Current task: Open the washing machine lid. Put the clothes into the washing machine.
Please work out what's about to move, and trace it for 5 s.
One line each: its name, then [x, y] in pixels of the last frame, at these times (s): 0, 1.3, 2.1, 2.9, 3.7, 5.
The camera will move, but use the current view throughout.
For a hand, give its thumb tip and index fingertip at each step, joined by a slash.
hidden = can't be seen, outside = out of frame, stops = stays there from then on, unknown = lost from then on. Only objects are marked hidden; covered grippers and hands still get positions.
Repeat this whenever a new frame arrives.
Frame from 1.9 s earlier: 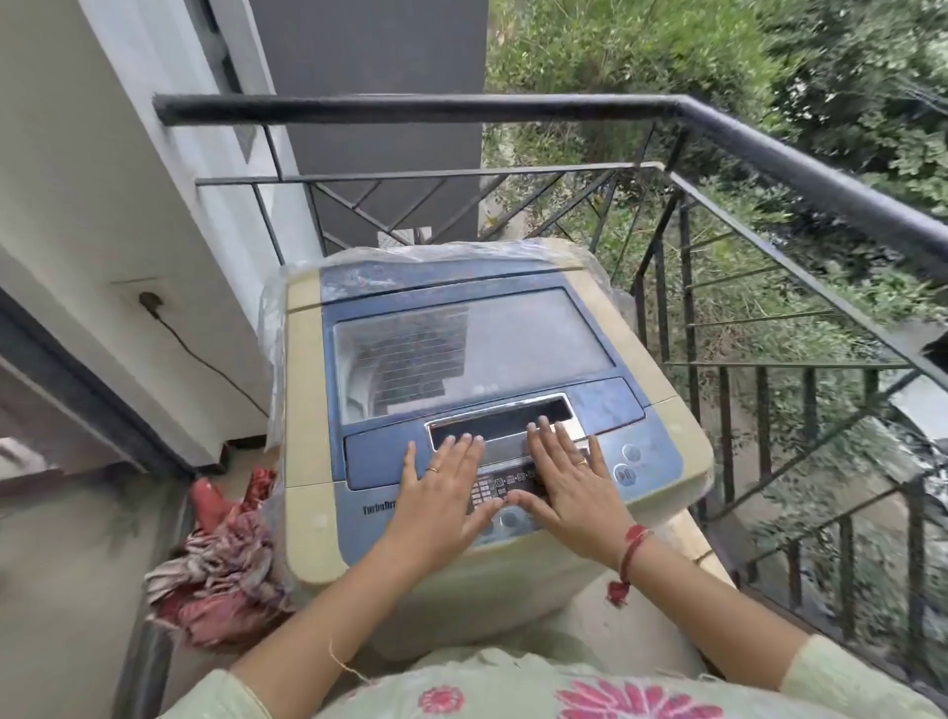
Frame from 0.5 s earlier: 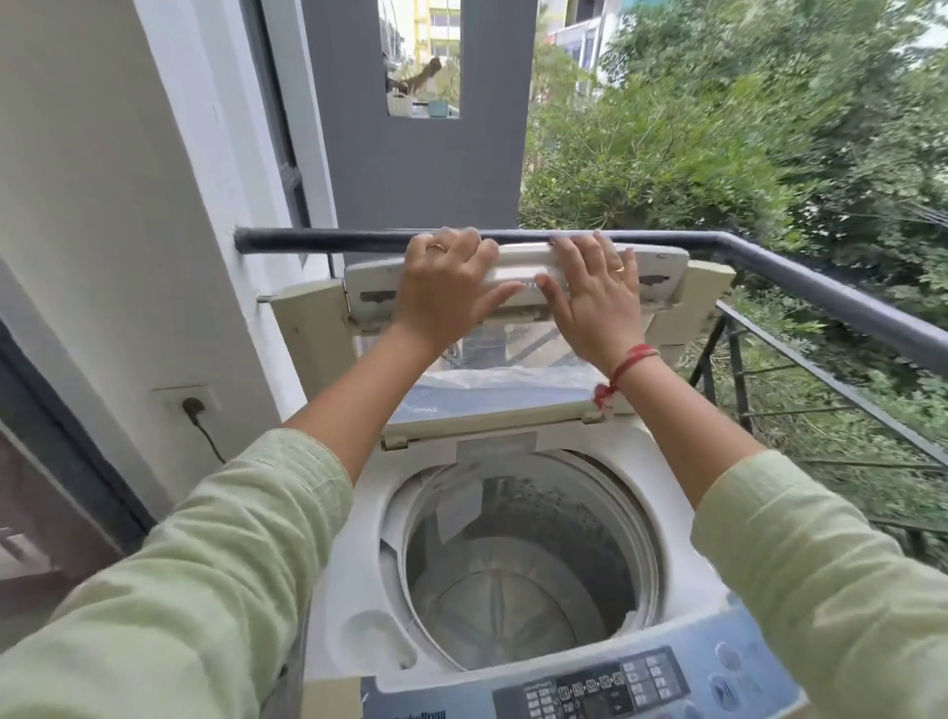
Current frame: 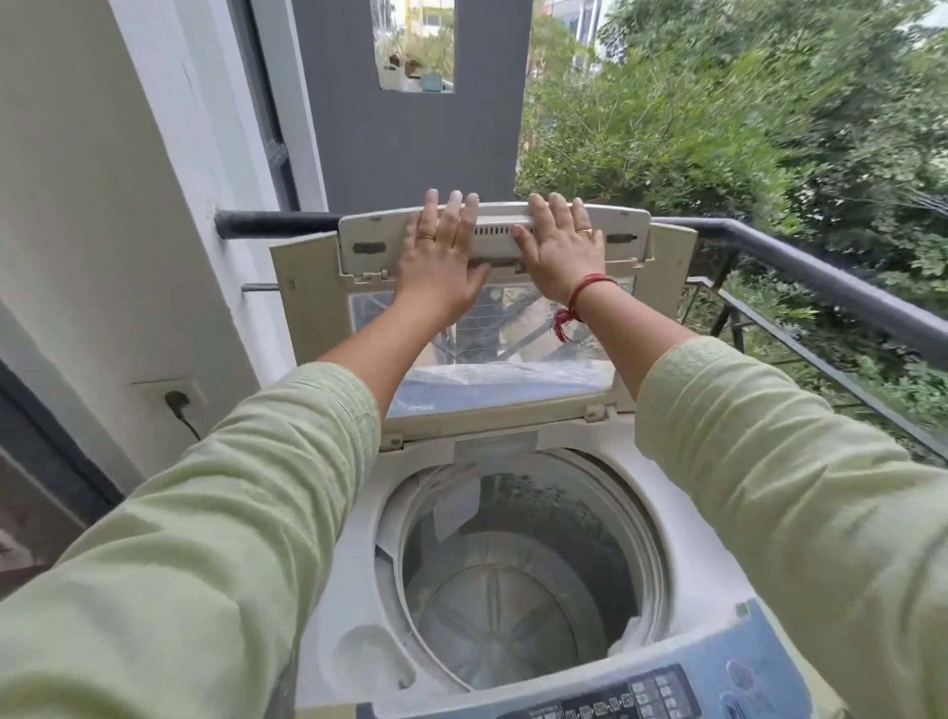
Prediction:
red leaf-patterned curtain: outside outside outside outside [122, 708] outside
left hand: [488, 265]/[468, 196] [461, 331]/[445, 248] [423, 641]/[411, 606] outside outside [73, 711]/[99, 641]
right hand: [517, 228]/[534, 198] [501, 291]/[523, 219] [591, 615]/[592, 570] [246, 702]/[235, 650] [190, 671]/[185, 621] [27, 664]/outside

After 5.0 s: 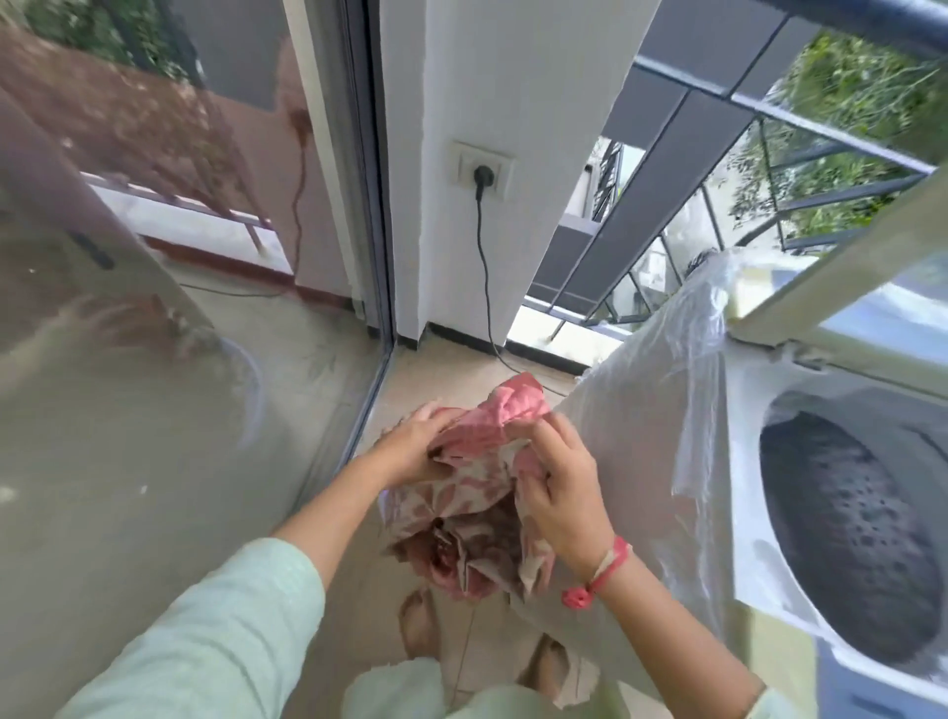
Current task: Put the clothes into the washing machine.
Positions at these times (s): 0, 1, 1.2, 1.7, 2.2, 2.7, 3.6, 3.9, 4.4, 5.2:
red leaf-patterned curtain: [467, 482] [511, 520] [611, 511] outside outside outside [889, 579] [794, 550] [693, 520] [800, 479]
left hand: [450, 464]/[461, 415] [523, 327]/[493, 234] [569, 355]/[562, 330] outside outside outside outside [696, 479]/[715, 409] [640, 532]/[652, 457] outside/[938, 528]
right hand: [536, 462]/[503, 430] [664, 325]/[623, 281] [889, 305]/[883, 266] outside outside outside outside [822, 562]/[826, 443] [755, 534]/[761, 515] outside

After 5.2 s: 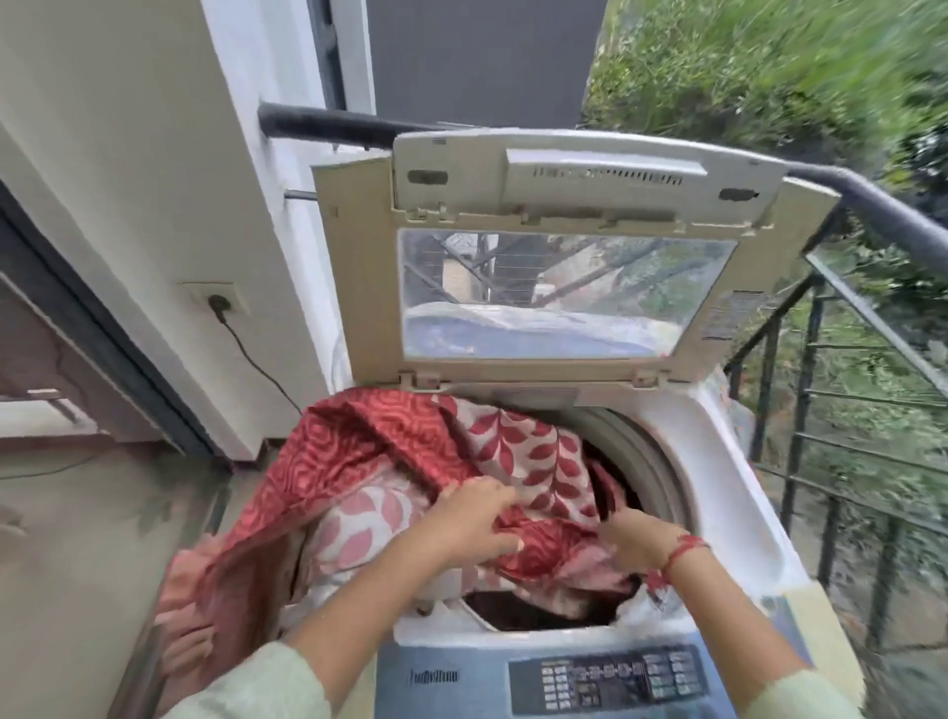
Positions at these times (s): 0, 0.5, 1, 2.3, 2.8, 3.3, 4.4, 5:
red leaf-patterned curtain: [437, 482] [347, 515] [371, 452] [375, 462] [456, 409] [525, 571] [517, 553] [517, 553]
left hand: [505, 528]/[512, 487] [250, 621]/[237, 527] [306, 493]/[294, 459] [277, 555]/[248, 486] [381, 418]/[387, 358] [484, 588]/[469, 575] outside/[126, 715] [102, 679]/[103, 664]
right hand: [597, 540]/[587, 522] [297, 539]/[303, 472] [414, 445]/[385, 408] [308, 450]/[314, 452] [574, 431]/[538, 366] [590, 553]/[571, 525] [220, 550]/[224, 534] [204, 655]/[178, 591]

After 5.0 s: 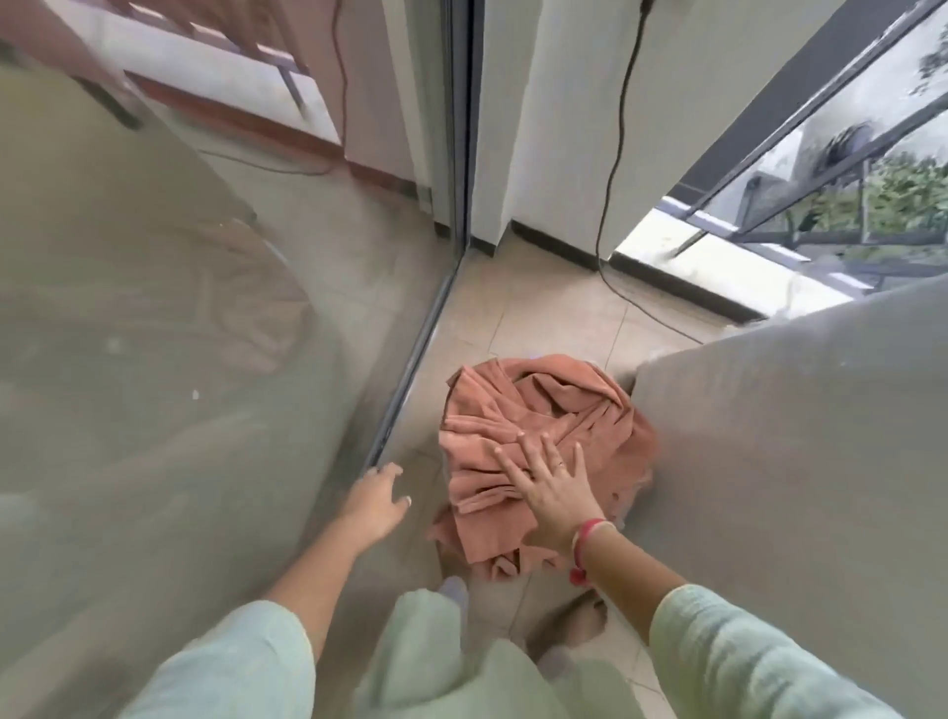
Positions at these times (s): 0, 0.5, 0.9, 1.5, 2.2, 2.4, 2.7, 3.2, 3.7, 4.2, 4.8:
salmon-orange curtain: [541, 452] [544, 451] [572, 489] outside hidden hidden hidden outside outside [899, 601] hidden
left hand: [410, 495]/[400, 469] [447, 542]/[418, 481] [593, 510]/[509, 365] [784, 555]/[752, 340] unknown
right hand: [519, 526]/[497, 441] [506, 453]/[486, 434] [633, 480]/[634, 433] unknown

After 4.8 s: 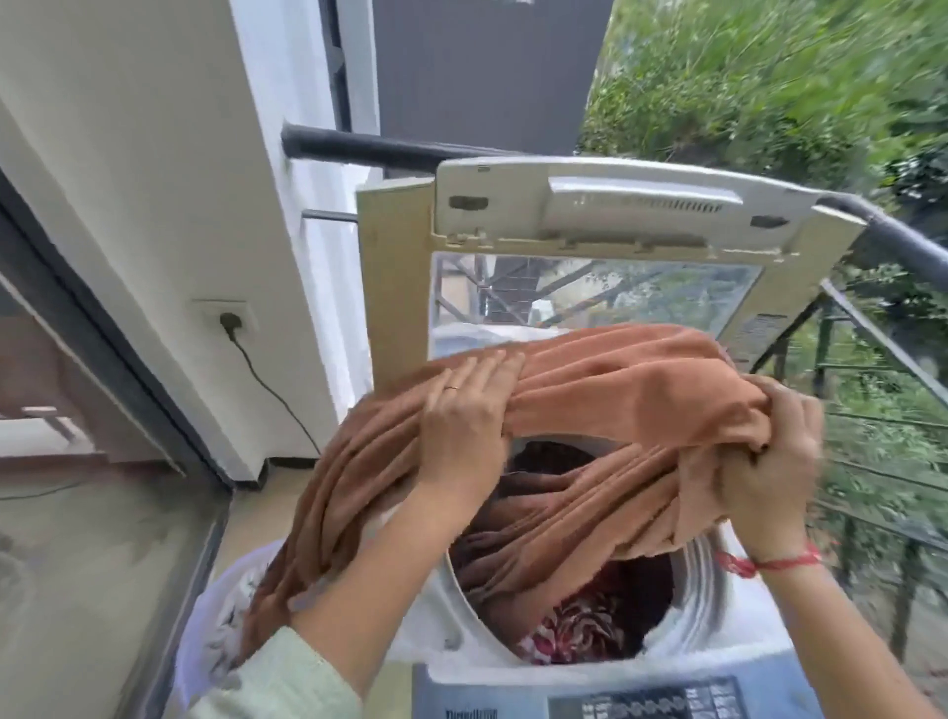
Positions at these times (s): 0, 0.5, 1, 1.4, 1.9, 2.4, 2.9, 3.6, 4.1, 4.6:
salmon-orange curtain: [548, 408] [385, 502] [377, 516] [391, 455] [440, 504] [382, 489] [404, 482] [501, 517] [513, 595] [536, 580]
left hand: [491, 433]/[513, 371] [297, 488]/[286, 444] [311, 605]/[267, 537] [304, 471]/[319, 424] [510, 549]/[506, 504] [271, 610]/[249, 534] [349, 541]/[325, 503] [511, 600]/[514, 570] [355, 494]/[349, 436] [394, 485]/[383, 439]
right hand: [721, 451]/[721, 402] [421, 499]/[420, 457] [329, 490]/[336, 487] [469, 444]/[439, 407] [589, 584]/[583, 572] [303, 533]/[316, 461] [337, 531]/[322, 505] [630, 592]/[606, 563] [494, 501]/[490, 450] [570, 558]/[560, 524]

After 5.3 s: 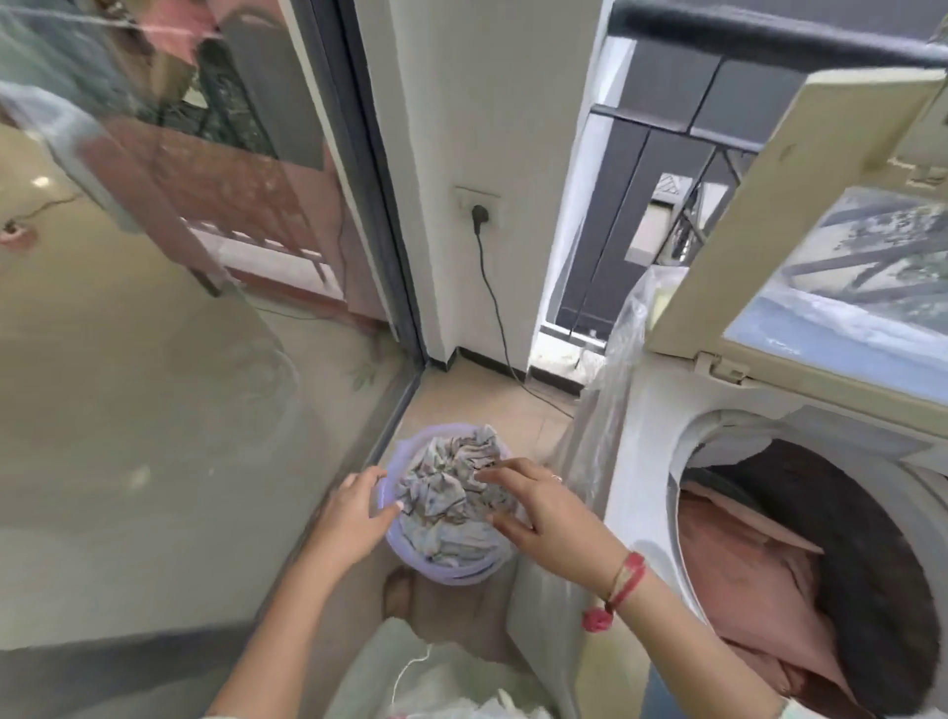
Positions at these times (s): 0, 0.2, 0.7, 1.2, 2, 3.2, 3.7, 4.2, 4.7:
light grey garment: [441, 486] [441, 486] [441, 486] [441, 486] [436, 462] [431, 467] [422, 472] [418, 465] [414, 428]
grey-green trousers: [471, 540] [471, 540] [471, 540] [471, 540] [468, 511] [471, 468] [471, 468] [471, 468] hidden
left hand: [397, 505]/[387, 473] [365, 493]/[363, 472] [388, 476]/[394, 460] [415, 496]/[417, 474] [407, 484]/[406, 485] [400, 492]/[409, 474] [392, 521]/[398, 451] [393, 516]/[395, 448] [393, 486]/[376, 444]
right hand: [487, 509]/[475, 468] [442, 486]/[443, 456] [457, 498]/[466, 483] [449, 502]/[454, 485] [492, 501]/[488, 505] [431, 479]/[430, 480] [431, 487]/[426, 491] [432, 475]/[426, 474] [444, 432]/[441, 437]

